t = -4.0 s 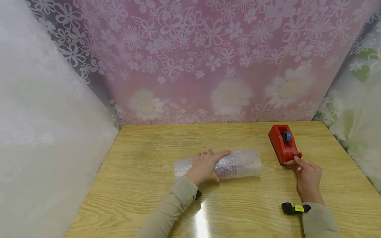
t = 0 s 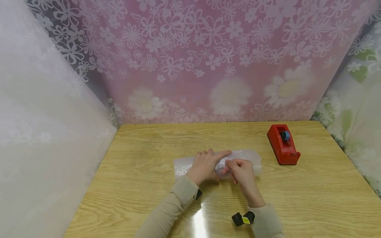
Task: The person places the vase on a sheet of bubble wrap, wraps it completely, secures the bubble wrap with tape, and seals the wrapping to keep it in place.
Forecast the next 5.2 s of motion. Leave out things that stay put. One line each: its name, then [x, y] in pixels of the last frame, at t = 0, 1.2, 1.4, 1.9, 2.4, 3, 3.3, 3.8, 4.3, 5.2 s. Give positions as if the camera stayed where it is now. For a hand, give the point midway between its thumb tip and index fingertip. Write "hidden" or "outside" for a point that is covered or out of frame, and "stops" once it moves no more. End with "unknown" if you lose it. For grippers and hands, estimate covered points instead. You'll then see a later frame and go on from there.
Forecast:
left hand: [229, 165] [228, 165] [228, 165] [228, 165] [228, 165] [228, 164] [227, 163] [228, 165] [228, 165] [216, 158]
right hand: [233, 166] [230, 170] [230, 170] [230, 173] [230, 177] [229, 179] [226, 181] [230, 156] [235, 163] [235, 156]

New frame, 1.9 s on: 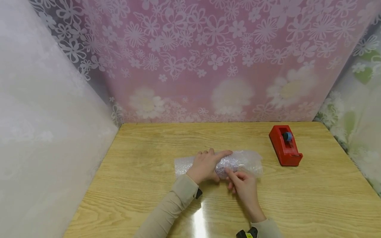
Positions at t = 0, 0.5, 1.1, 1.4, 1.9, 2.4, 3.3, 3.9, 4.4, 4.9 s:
bubble-wrapped purple vase: [220, 165] [219, 164] [220, 164] [220, 163] [220, 164] [220, 164] [218, 158] [217, 153] [216, 150] [215, 150]
left hand: [229, 166] [229, 166] [229, 165] [228, 164] [229, 165] [229, 165] [218, 158] [216, 154] [215, 150] [212, 150]
right hand: [231, 174] [231, 177] [230, 179] [227, 182] [232, 156] [236, 163] [237, 157] [235, 151] [233, 149] [231, 148]

